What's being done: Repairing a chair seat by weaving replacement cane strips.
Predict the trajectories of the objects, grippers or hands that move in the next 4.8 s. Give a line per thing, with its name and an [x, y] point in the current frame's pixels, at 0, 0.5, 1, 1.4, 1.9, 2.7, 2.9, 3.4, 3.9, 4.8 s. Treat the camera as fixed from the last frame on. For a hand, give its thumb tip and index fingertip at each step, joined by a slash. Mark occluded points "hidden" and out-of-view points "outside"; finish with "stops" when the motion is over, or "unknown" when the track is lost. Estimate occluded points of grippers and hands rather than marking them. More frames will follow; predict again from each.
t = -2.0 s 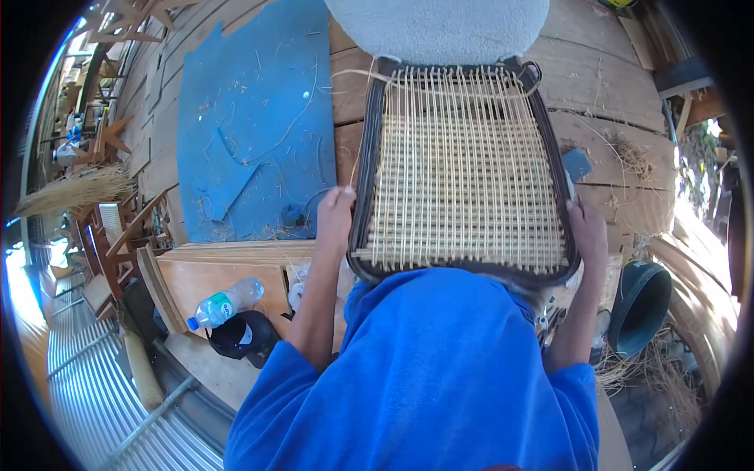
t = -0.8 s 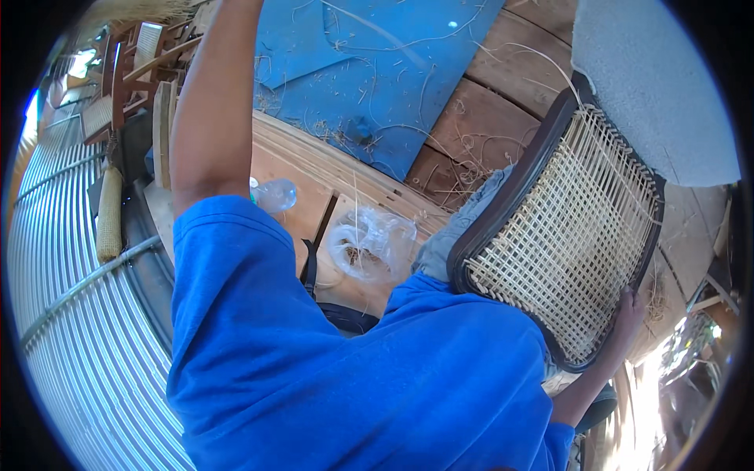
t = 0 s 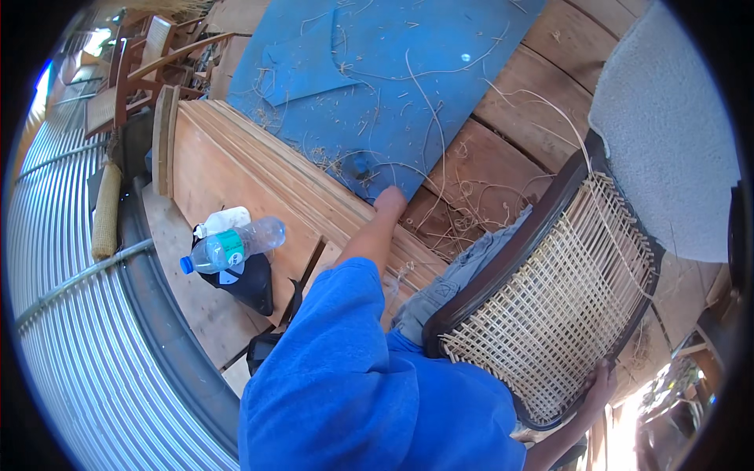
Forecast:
long cane strip: [430, 73] [430, 73] [430, 73] [430, 73] [430, 73] [454, 112] [445, 120] [445, 151] [536, 343] [489, 215]
left hand: [398, 200]/[395, 196] [451, 203]/[443, 201] [472, 208]/[463, 214] [436, 191]/[437, 195] [434, 125]/[424, 118] [449, 128]/[443, 129] [436, 137]/[436, 133] [448, 168]/[454, 168] [529, 325]/[519, 317] [484, 237]/[475, 227]
right hand: [604, 359]/[597, 365] [606, 360]/[599, 364] [607, 365]/[599, 368] [610, 360]/[602, 365] [608, 367]/[600, 371] [603, 368]/[594, 372] [602, 360]/[596, 360] [599, 406]/[592, 403] [547, 424]/[551, 420] [597, 410]/[593, 402]

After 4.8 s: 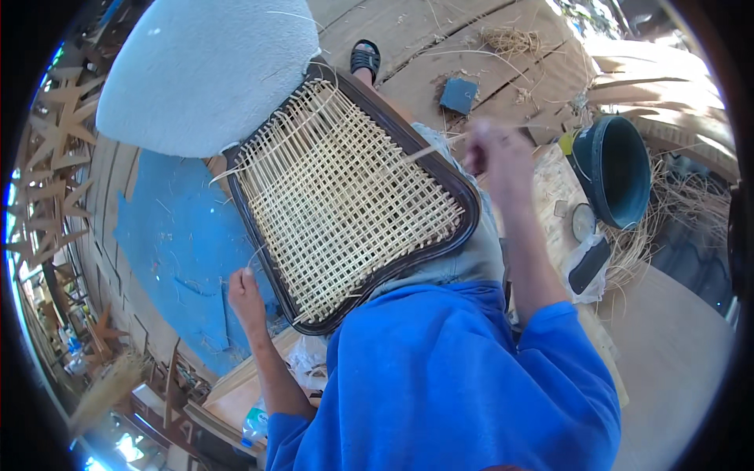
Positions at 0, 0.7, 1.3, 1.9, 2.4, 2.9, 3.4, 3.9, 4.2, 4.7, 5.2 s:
long cane strip: [253, 257] [210, 156] [251, 181] [261, 160] [252, 165] [233, 153] [235, 143] [256, 141] [258, 135] [250, 156] hidden
tangled bundle of cane strips: [509, 41] [509, 41] [509, 41] [509, 41] [509, 41] [509, 41] [513, 85] [553, 44] [555, 70] [556, 130] [564, 131]
small white-lidded jar: hidden [500, 146] [516, 118] [538, 199] [531, 222] stops
thin curved cane strip: [477, 52] [477, 52] [477, 52] [477, 52] [477, 52] [477, 52] [468, 72] hidden hidden hidden hidden
left hand: [250, 271]/[253, 271] [244, 254]/[249, 258] [256, 252]/[257, 252] [261, 244]/[264, 243] [254, 251]/[256, 250] [253, 273]/[256, 278] [251, 268]/[256, 272] [257, 245]/[262, 245] [257, 236]/[252, 228] [257, 236]/[260, 241] [225, 218]/[233, 217]
right hand: [483, 122]/[473, 131] [505, 147]/[511, 142] [515, 128]/[529, 117] [531, 211]/[551, 189] [511, 121]/[516, 112] [510, 28]/[520, 14] [513, 105]/[513, 103] [562, 90]/[555, 86] [567, 135]/[561, 128] [557, 173]/[552, 166] [550, 156]/[546, 153]

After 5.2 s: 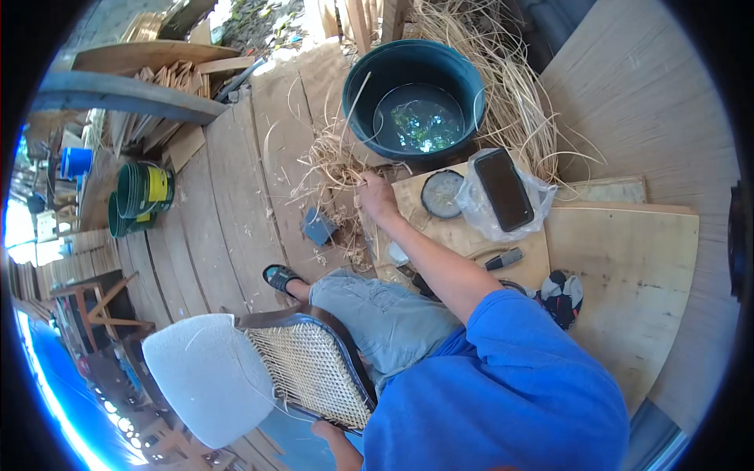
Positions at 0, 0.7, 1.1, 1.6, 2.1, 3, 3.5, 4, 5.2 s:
long cane strip: hidden hidden hidden [306, 415] [292, 405] [254, 370] [234, 380] [277, 389] [266, 393]
tangled bundle of cane strips: [333, 162] [328, 169] [324, 187] [278, 198] [251, 371] [235, 375] [260, 138] [394, 129] [409, 130]
left hand: [319, 420]/[323, 415] [297, 410]/[301, 404] [328, 421]/[330, 416] [326, 422]/[331, 420] [256, 373]/[267, 365] [281, 366]/[278, 353] [267, 389]/[274, 378] [308, 395]/[316, 393] [314, 396]/[319, 393]
right hand: [359, 181]/[359, 180] [350, 189]/[351, 185] [356, 189]/[353, 188] [332, 164]/[329, 155] [307, 325]/[300, 322] [310, 348]/[275, 328] [389, 37]/[375, 46] [438, 113]/[440, 109] [385, 63]/[400, 63]

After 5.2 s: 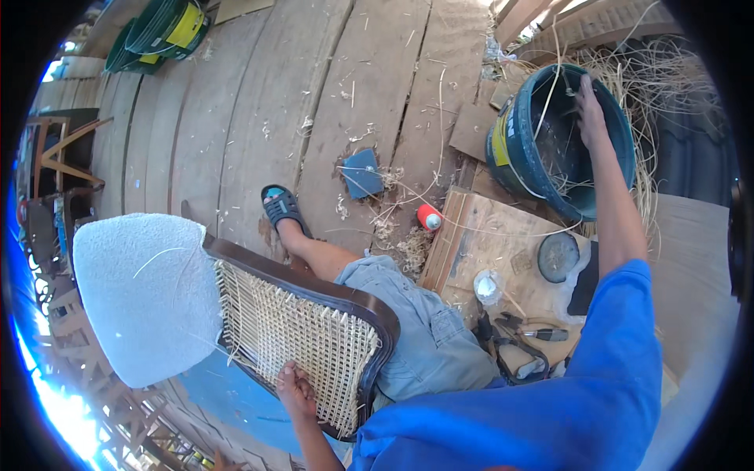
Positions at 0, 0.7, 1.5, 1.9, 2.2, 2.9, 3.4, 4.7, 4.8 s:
long cane strip: [224, 347] [221, 357] [224, 348] [213, 334] [200, 342] [183, 175] [136, 212] [248, 391] [246, 391]
thin curved cane strip: [434, 179] [434, 179] [420, 188] [423, 281] [313, 332] [448, 186] [507, 119] hidden hidden
left hand: [285, 367]/[291, 363] [287, 373]/[293, 370] [294, 364]/[299, 358] [256, 339]/[265, 311] [231, 336]/[242, 313] [78, 228]/[87, 213] [168, 260]/[185, 266] [288, 397]/[287, 382] [288, 399]/[288, 383]
right hand: [571, 76]/[568, 80] [560, 164]/[547, 164] [410, 180]/[418, 170] [312, 325]/[316, 313] [349, 319]/[353, 307] [654, 163]/[649, 156] [499, 156]/[503, 135] [283, 297]/[277, 286] [297, 287]/[296, 283]

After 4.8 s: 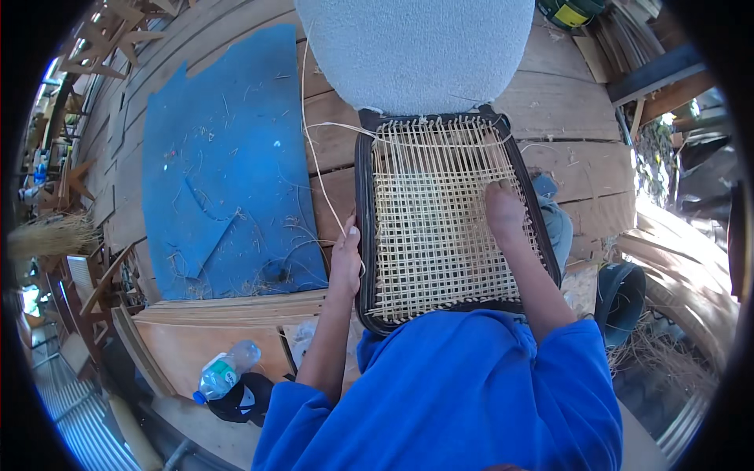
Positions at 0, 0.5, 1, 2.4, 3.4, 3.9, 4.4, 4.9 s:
long cane strip: [316, 165] [315, 166] [323, 207] [543, 326] [544, 283] [540, 259] [510, 253] [529, 246]
left hand: [354, 225]/[360, 213] [358, 223]/[365, 212] [324, 177]/[330, 169] [537, 319]/[536, 317] [523, 296]/[515, 293] [479, 275]/[470, 281] [434, 274]/[427, 281] [402, 270]/[395, 277]
right hand: [491, 195]/[492, 192] [606, 165]/[609, 158] [562, 196]/[559, 192] [539, 330]/[536, 329] [561, 306]/[561, 297] [557, 250]/[553, 248] [572, 233]/[569, 230] [600, 227]/[597, 223]

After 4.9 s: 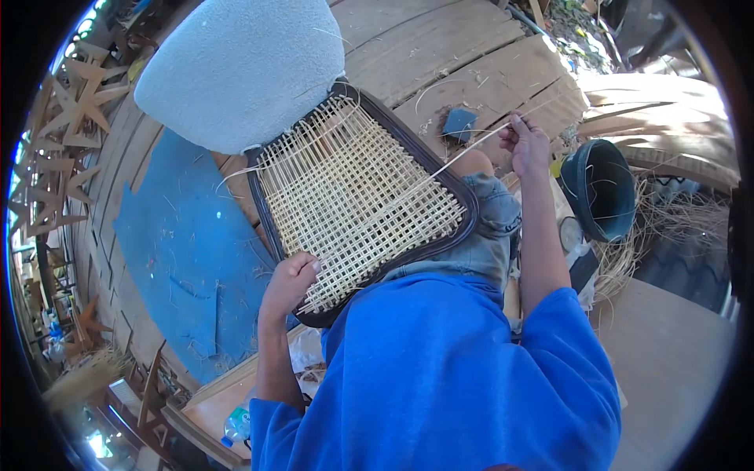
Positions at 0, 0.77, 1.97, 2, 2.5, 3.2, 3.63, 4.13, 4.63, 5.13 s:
long cane strip: [430, 179] [442, 180] [453, 100] [441, 101] [349, 191] [358, 187] [354, 189] [323, 185] [228, 291] [216, 280]
left hand: [317, 264]/[317, 273] [403, 195]/[393, 164] [324, 182]/[326, 180] [306, 179]/[308, 178] [242, 171]/[237, 167] [270, 179]/[267, 185] [252, 192]/[253, 200] [248, 190]/[249, 189] [90, 298]/[85, 298] [242, 198]/[241, 205]
right hand: [513, 115]/[508, 114] [511, 116]/[503, 112] [459, 98]/[452, 96] [444, 106]/[437, 106] [326, 185]/[323, 188] [328, 177]/[326, 180] [323, 180]/[323, 181] [306, 182]/[303, 186] [304, 204]/[303, 182] [298, 180]/[301, 179]

